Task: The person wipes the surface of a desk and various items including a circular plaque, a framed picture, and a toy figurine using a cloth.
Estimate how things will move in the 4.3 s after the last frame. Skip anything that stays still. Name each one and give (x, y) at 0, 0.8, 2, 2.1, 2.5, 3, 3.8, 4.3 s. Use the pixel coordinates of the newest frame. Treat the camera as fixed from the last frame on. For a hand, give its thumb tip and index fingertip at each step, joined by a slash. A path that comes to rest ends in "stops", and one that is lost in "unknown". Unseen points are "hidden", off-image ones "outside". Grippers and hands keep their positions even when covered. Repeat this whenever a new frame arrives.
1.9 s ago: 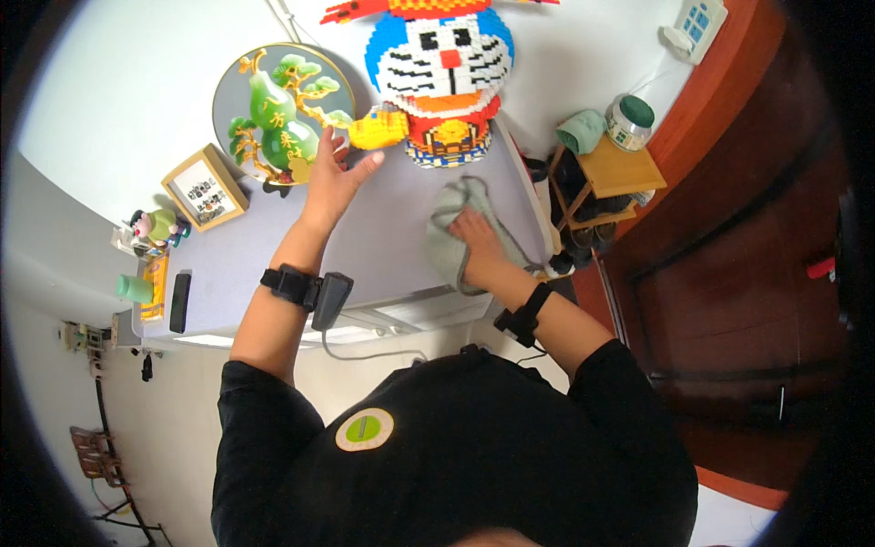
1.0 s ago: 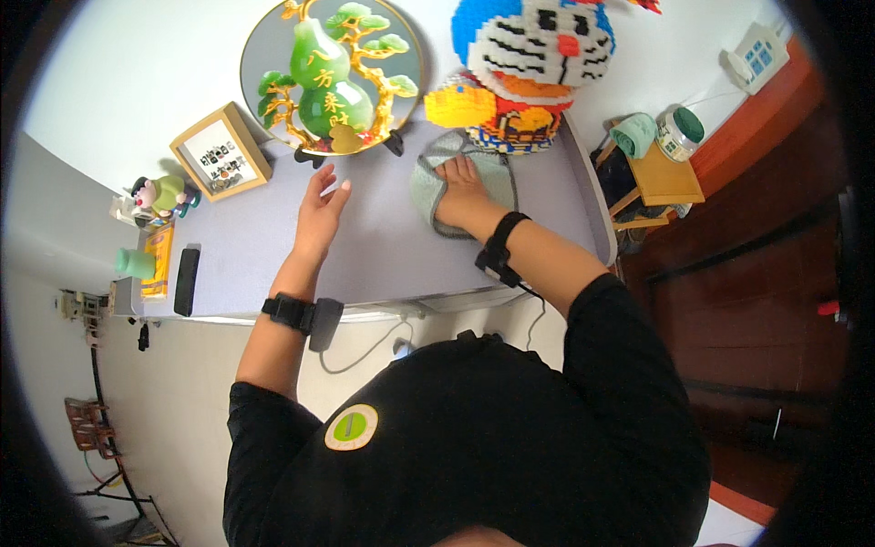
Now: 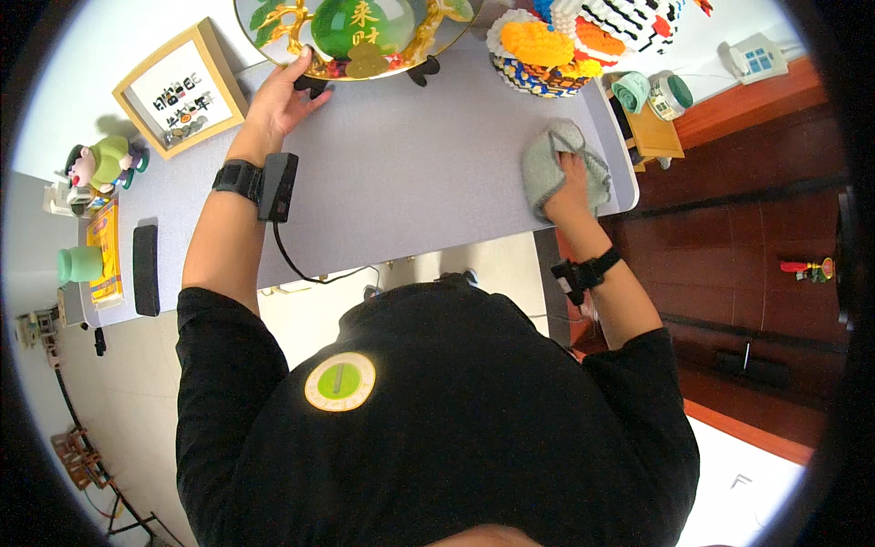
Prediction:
light green cleaning cloth: (563, 168) (483, 146) (492, 67) (490, 59) (488, 53) (392, 51) (408, 64) (474, 145)
round plaque with green gourd design: (358, 14) (332, 18) (261, 74) (260, 78) (264, 88) (272, 75) (269, 53) (299, 25)
left hand: (308, 51)/(308, 56) (272, 125)/(280, 123) (221, 204)/(226, 195) (222, 207)/(225, 197) (232, 218)/(234, 207) (234, 215)/(238, 204) (223, 198)/(228, 184) (244, 155)/(250, 146)
right hand: (531, 176)/(544, 148) (464, 166)/(452, 127) (477, 60)/(479, 43) (489, 49)/(501, 33) (446, 46)/(468, 26) (347, 73)/(338, 44) (373, 100)/(357, 80) (472, 190)/(448, 167)

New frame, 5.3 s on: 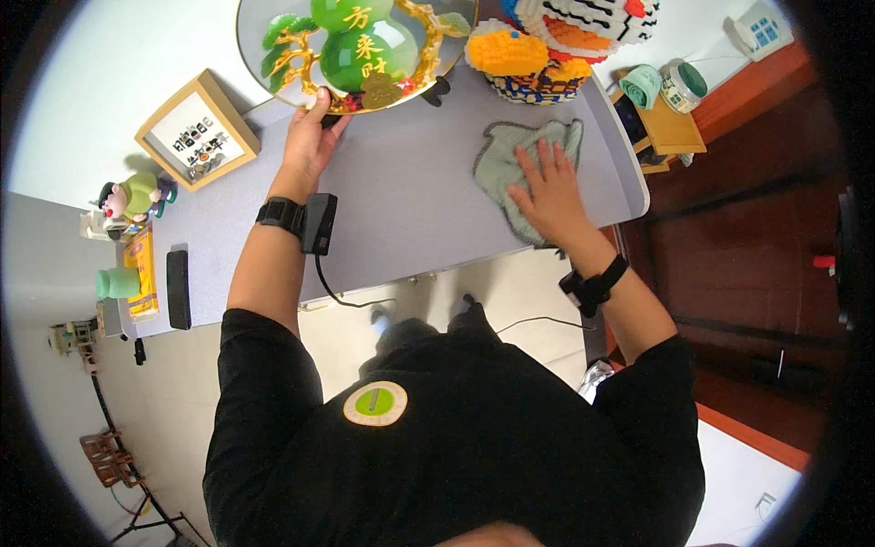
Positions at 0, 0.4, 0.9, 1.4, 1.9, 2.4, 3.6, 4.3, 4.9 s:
light green cleaning cloth: (526, 174) (458, 192) (295, 243) (394, 178) (398, 188) (397, 139) (379, 132) (293, 117) (376, 146)
round plaque with green gourd design: (357, 33) (317, 30) stops
wooden picture frame with calligraphy: (197, 133) (197, 133) (197, 133) (197, 133) (197, 133) (205, 129) (140, 227) (150, 240) (151, 235)
left hand: (323, 87)/(328, 86) (331, 103)/(336, 102) (223, 208)/(231, 192) (210, 224)/(216, 209) (221, 128)/(203, 127) (240, 132)/(241, 122) (157, 277)/(163, 263) (157, 296)/(162, 284) (157, 291)/(160, 277)
right hand: (511, 189)/(522, 149) (441, 212)/(458, 167) (303, 267)/(292, 224) (376, 199)/(380, 155) (399, 195)/(406, 154) (373, 131)/(392, 100) (386, 119)/(384, 104) (295, 127)/(280, 103) (375, 149)/(392, 133)

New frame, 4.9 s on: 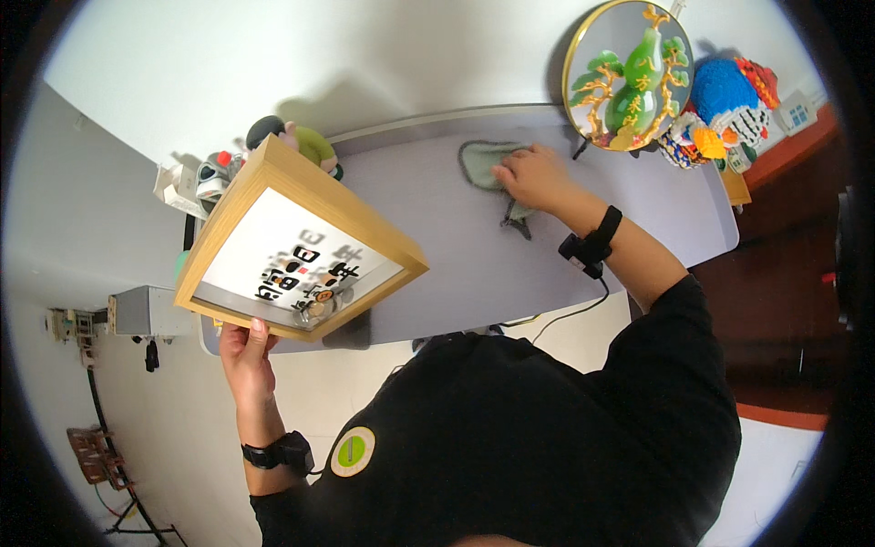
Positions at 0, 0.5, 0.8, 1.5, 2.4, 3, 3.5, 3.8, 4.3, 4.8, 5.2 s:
light green cleaning cloth: (498, 174) (351, 252) (393, 275) (625, 200) (648, 232) (613, 241) (527, 258) (523, 274) (554, 345) (548, 320) (526, 257)
wooden picture frame with calligraphy: (297, 243) (282, 183) (335, 140) (339, 107) (362, 111) stops
left hand: (255, 317)/(251, 299) (247, 229)/(250, 214) (290, 170)/(294, 159) (280, 136)/(281, 126) (302, 206)/(297, 179) (454, 281)/(477, 248) (472, 262)/(488, 233) (474, 267)/(488, 248) (523, 342)/(539, 316) (558, 238)/(574, 218) (600, 212)/(617, 190)
right hand: (502, 177)/(509, 163) (357, 252)/(343, 224) (407, 300)/(385, 270) (615, 203)/(630, 186) (652, 229)/(658, 234) (620, 236)/(622, 242) (523, 255)/(544, 257) (556, 278)/(546, 255) (577, 354)/(577, 325) (569, 319)/(567, 300) (503, 255)/(524, 237)

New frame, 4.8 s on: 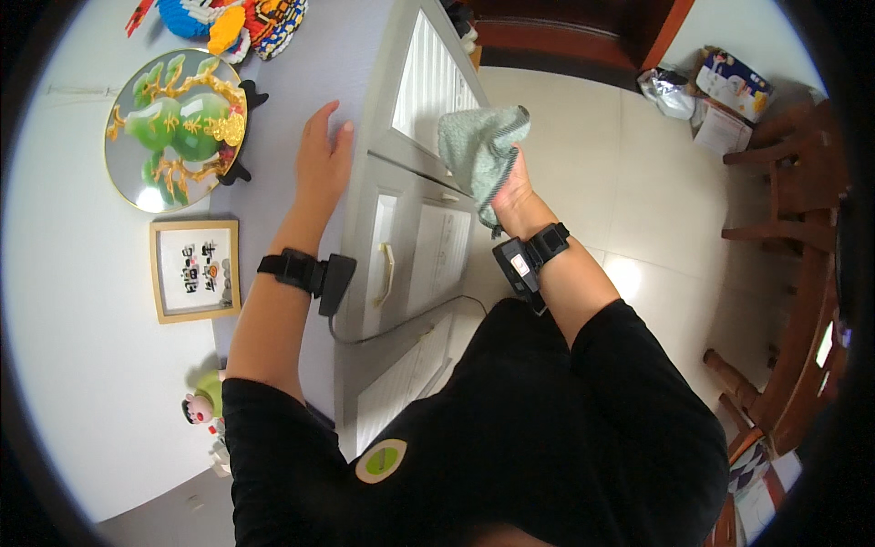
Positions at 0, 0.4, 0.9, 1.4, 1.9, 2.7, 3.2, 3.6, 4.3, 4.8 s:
light green cleaning cloth: (483, 150) (392, 154) (424, 25) (407, 114) (442, 51) (437, 159) (451, 97) (465, 150) (482, 97) (422, 76)
left hand: (348, 123)/(338, 101) (358, 65)/(347, 43) (357, 63)/(345, 40) (368, 60)/(335, 38) (363, 53)/(325, 38) (359, 40)/(322, 27) (345, 44)/(297, 46) (325, 49)/(263, 65) (190, 169)/(191, 167) (344, 53)/(308, 42)
right hand: (493, 125)/(466, 120) (370, 179)/(366, 150) (397, 40)/(400, 32) (382, 137)/(380, 131) (427, 46)/(435, 39) (410, 162)/(417, 153) (435, 110)/(440, 109) (454, 149)/(458, 149) (477, 96)/(473, 103) (400, 91)/(412, 77)

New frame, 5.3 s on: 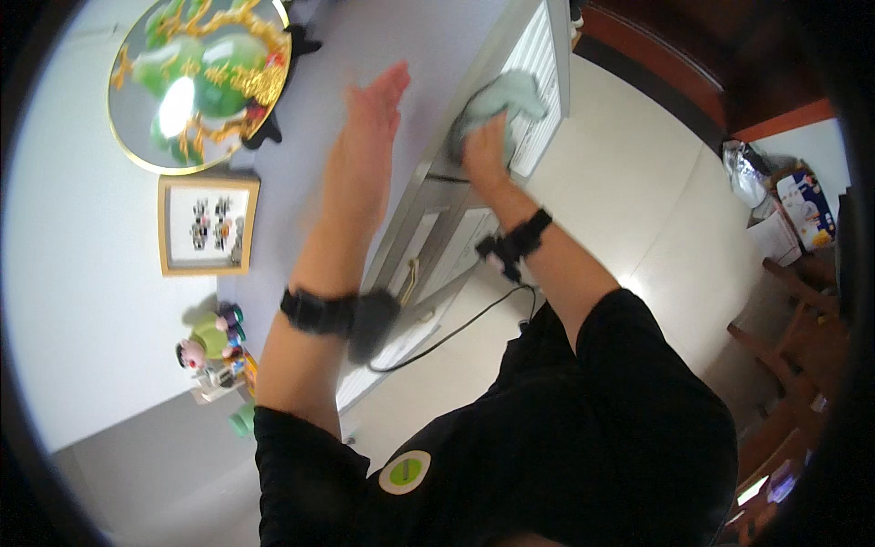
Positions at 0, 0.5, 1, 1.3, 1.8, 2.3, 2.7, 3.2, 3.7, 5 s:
light green cleaning cloth: (494, 116) (390, 283) (416, 236) (375, 327) (403, 298) (420, 275) (458, 188) (403, 240) (392, 266) (451, 191)
black smartphone: (286, 379) (286, 379) (286, 379) (286, 379) (285, 361) (309, 252) (321, 179) stops
left hand: (349, 89)/(398, 69) (326, 387)/(355, 355) (343, 411)/(360, 389) (319, 407)/(309, 394) (308, 366)/(285, 362) (326, 285)/(291, 257) (384, 270)/(371, 224) (373, 236)/(371, 197) (369, 215)/(365, 171) (351, 220)/(353, 174)
right hand: (464, 141)/(466, 117) (359, 311)/(369, 279) (383, 245)/(414, 217) (361, 355)/(365, 335) (389, 321)/(392, 298) (407, 289)/(416, 260) (430, 210)/(446, 184) (371, 282)/(376, 259) (370, 288)/(375, 271) (444, 190)/(445, 175)

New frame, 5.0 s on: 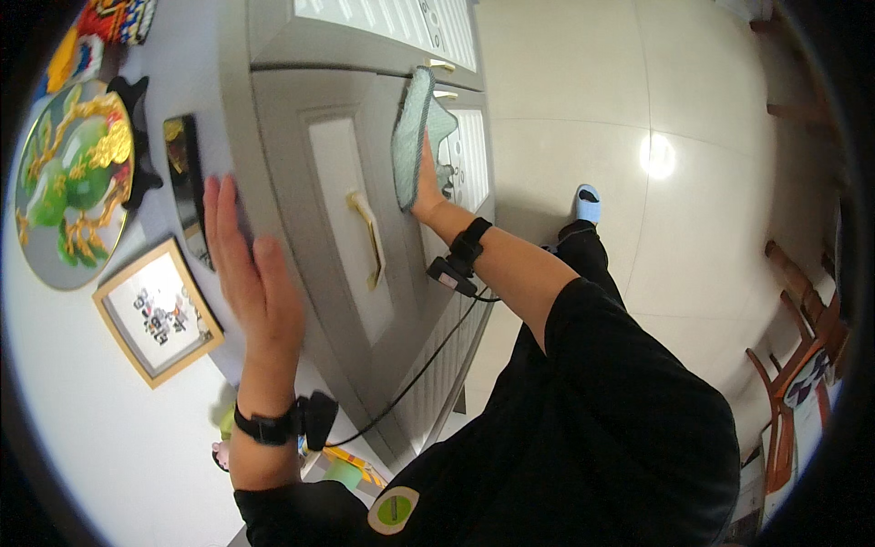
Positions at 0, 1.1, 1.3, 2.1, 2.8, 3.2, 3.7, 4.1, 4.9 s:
light green cleaning cloth: (420, 131) (494, 152) (492, 180) (477, 187) (449, 253) (462, 342) (332, 418) (309, 400) (355, 454)
left hand: (259, 237)/(225, 182) (259, 280)/(151, 277) (257, 283)/(150, 280) (231, 310)/(132, 296) (318, 277)/(253, 212) (403, 420)/(379, 389) (401, 521)/(391, 504) (373, 503)/(355, 491) (297, 470)/(281, 476)
right hand: (410, 135)/(403, 121) (482, 154)/(473, 161) (488, 162)/(471, 176) (476, 187)/(461, 192) (428, 282)/(438, 254) (451, 382)/(435, 338) (350, 426)/(304, 402) (330, 414)/(288, 389) (389, 464)/(345, 448)

